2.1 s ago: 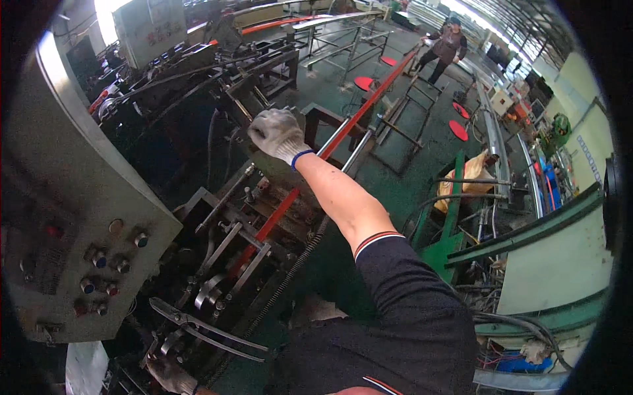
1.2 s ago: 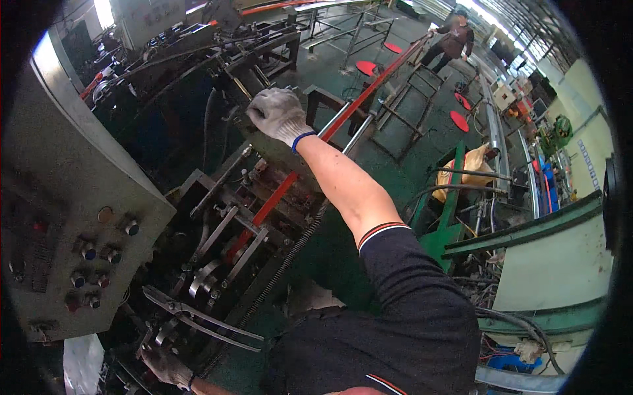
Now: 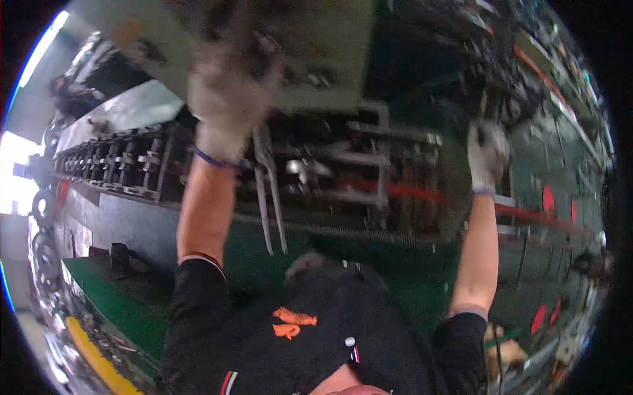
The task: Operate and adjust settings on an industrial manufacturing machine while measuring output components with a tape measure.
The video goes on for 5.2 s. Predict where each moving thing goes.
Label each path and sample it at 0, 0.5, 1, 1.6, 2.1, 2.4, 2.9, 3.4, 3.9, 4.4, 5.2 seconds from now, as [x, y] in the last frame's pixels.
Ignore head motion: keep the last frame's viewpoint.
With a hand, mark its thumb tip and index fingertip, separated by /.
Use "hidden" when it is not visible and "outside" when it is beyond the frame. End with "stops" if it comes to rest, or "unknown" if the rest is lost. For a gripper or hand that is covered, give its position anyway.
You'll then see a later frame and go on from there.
left hand: [272, 54]/[246, 9] [182, 12]/[148, 11] unknown
right hand: [475, 126]/[479, 124] [472, 124]/[476, 122] [470, 125]/[476, 121] [477, 129]/[479, 127] [477, 131]/[480, 129] [500, 143]/[505, 139] [460, 130]/[466, 130] [464, 130]/[469, 128] [461, 129]/[466, 132] stops

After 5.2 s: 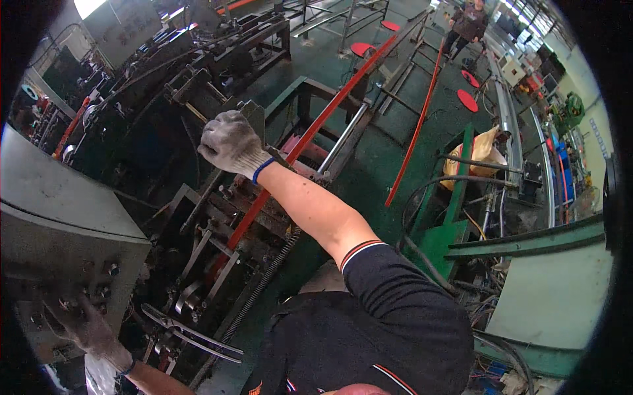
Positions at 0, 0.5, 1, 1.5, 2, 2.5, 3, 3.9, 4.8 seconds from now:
long red metal strip: [338, 99] [338, 99] [338, 99] [338, 99] [338, 99] [309, 88] [322, 90] [347, 84] [407, 103]
left hand: [72, 290]/[43, 290] [73, 290]/[44, 292] [73, 291]/[44, 292] [75, 293]/[46, 292] [76, 302]/[51, 302] [76, 299]/[43, 302] [77, 308]/[43, 312] [80, 316]/[49, 315] [204, 284]/[186, 289]
right hand: [203, 148]/[209, 143] [203, 149]/[209, 143] [204, 148]/[209, 143] [206, 150]/[210, 142] [332, 115]/[328, 112] [316, 124]/[300, 134] [324, 119]/[307, 131] [330, 107]/[315, 113] [381, 154]/[374, 160]

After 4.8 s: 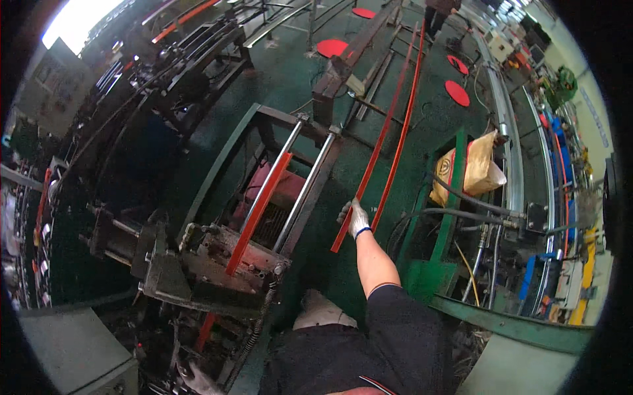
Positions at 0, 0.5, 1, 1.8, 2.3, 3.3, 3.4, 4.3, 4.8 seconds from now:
yellow tape measure: hidden hidden hidden outside outside outside outside [353, 313] [314, 337]
long red metal strip: [387, 123] [374, 145] stops
small white marker pen: hidden [175, 357] [213, 356] outside outside outside [308, 389] hidden hidden
left hand: [191, 361]/[179, 364] [180, 349]/[165, 350] [226, 359]/[227, 344] outside outside outside/[324, 388] [319, 394]/[322, 383] [355, 308]/[351, 284] [295, 326]/[292, 322]
right hand: [356, 196]/[347, 205] [340, 265]/[341, 264] [355, 344]/[361, 336] outside outside outside/[334, 390] [325, 393]/[328, 382] [364, 308]/[348, 291] [444, 119]/[438, 106]

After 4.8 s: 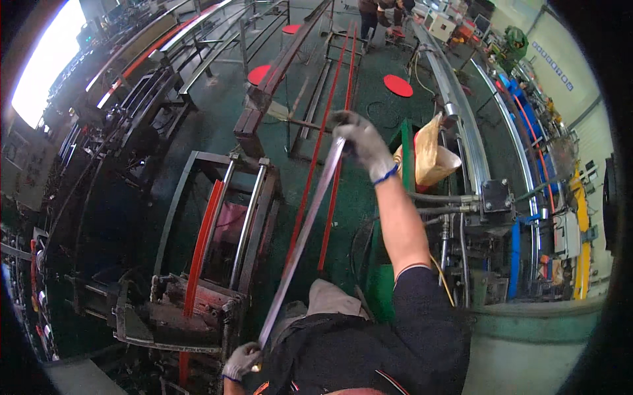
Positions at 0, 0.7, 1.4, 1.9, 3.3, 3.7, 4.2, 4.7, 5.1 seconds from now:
yellow tape measure: [256, 363] [290, 303] [295, 283] [282, 298] [299, 305] [292, 304] [286, 305] [281, 287] [286, 280]
long red metal strip: [321, 133] [321, 133] [321, 133] [321, 133] [321, 133] [292, 154] [325, 127] [338, 127] [332, 115]
left hand: [261, 354]/[260, 351] [289, 283]/[288, 286] [297, 263]/[295, 269] [284, 274]/[283, 282] [297, 291]/[300, 292] [292, 291]/[292, 295] [285, 281]/[286, 284] [282, 263]/[284, 269] [283, 253]/[283, 257]
right hand: [339, 129]/[332, 117] [290, 243]/[285, 252] [313, 164]/[305, 166] [299, 173]/[294, 178] [303, 217]/[308, 220] [290, 231]/[291, 235] [323, 195]/[312, 201] [317, 197]/[312, 203] [312, 191]/[303, 197]

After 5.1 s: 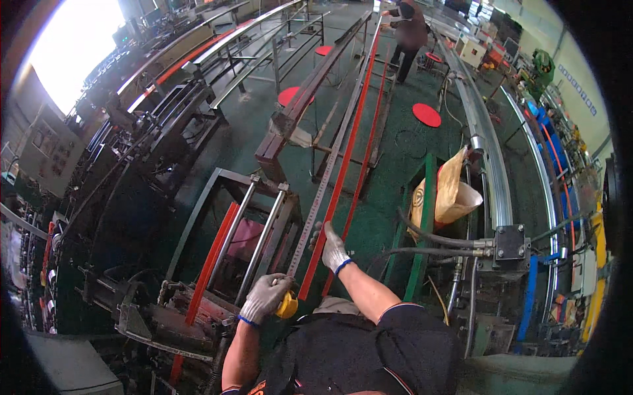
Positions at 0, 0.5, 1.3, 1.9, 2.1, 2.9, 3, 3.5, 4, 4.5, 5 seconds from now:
yellow tape measure: [287, 306] [293, 304] [263, 324] [251, 334] [250, 336] [254, 333] [255, 333] [264, 333] stops
long red metal strip: [349, 153] [355, 144] [308, 134] [310, 187] [311, 187] [321, 196] stops
small white marker pen: hidden hidden [252, 301] [238, 308] [236, 309] [243, 304] [244, 304] [255, 305] stops
left hand: [289, 281]/[289, 284] [296, 278]/[296, 281] [265, 300]/[266, 303] [257, 305]/[250, 305] [253, 307]/[246, 307] [264, 304]/[261, 307] [265, 304]/[261, 307] [271, 304]/[271, 309] stops
right hand: [328, 222]/[320, 227] [342, 207]/[328, 209] [312, 201]/[298, 204] [317, 180]/[299, 180] [318, 181]/[300, 179] [322, 178]/[304, 177] [322, 178]/[305, 177] [328, 179]/[312, 176] [327, 184]/[310, 179] stops

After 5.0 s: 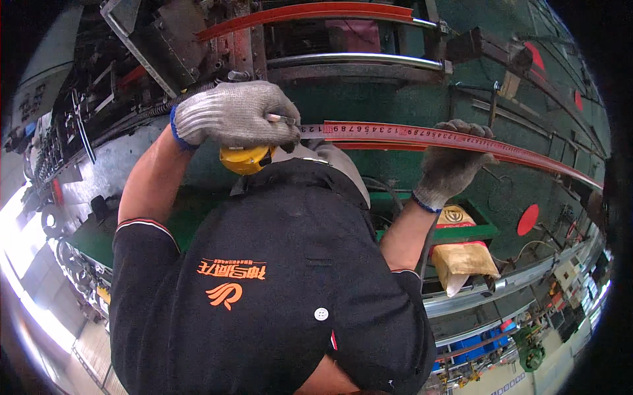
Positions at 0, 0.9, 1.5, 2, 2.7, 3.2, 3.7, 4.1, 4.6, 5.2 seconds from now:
yellow tape measure: [246, 158] [245, 151] [261, 173] [242, 164] [233, 179] [229, 173] [245, 172] [242, 165] [250, 163] [283, 153]
long red metal strip: [470, 142] [480, 136] [471, 146] [460, 137] [474, 147] [469, 145] [482, 146] [478, 140] stops
left hand: [294, 137]/[288, 134] [273, 124]/[279, 118] [297, 161]/[295, 159] [273, 149]/[269, 152] [268, 168]/[260, 164] [260, 164]/[254, 167] [270, 168]/[264, 169] [281, 151]/[273, 153] [290, 150]/[285, 154] [320, 139]/[316, 137]
right hand: [492, 164]/[489, 135] [428, 128]/[418, 116] [395, 129]/[392, 128] [396, 129]/[385, 123] [398, 139]/[380, 127] [392, 136]/[376, 123] [387, 130]/[383, 120] [397, 128]/[381, 117] [392, 124]/[384, 114] [393, 121]/[388, 111]

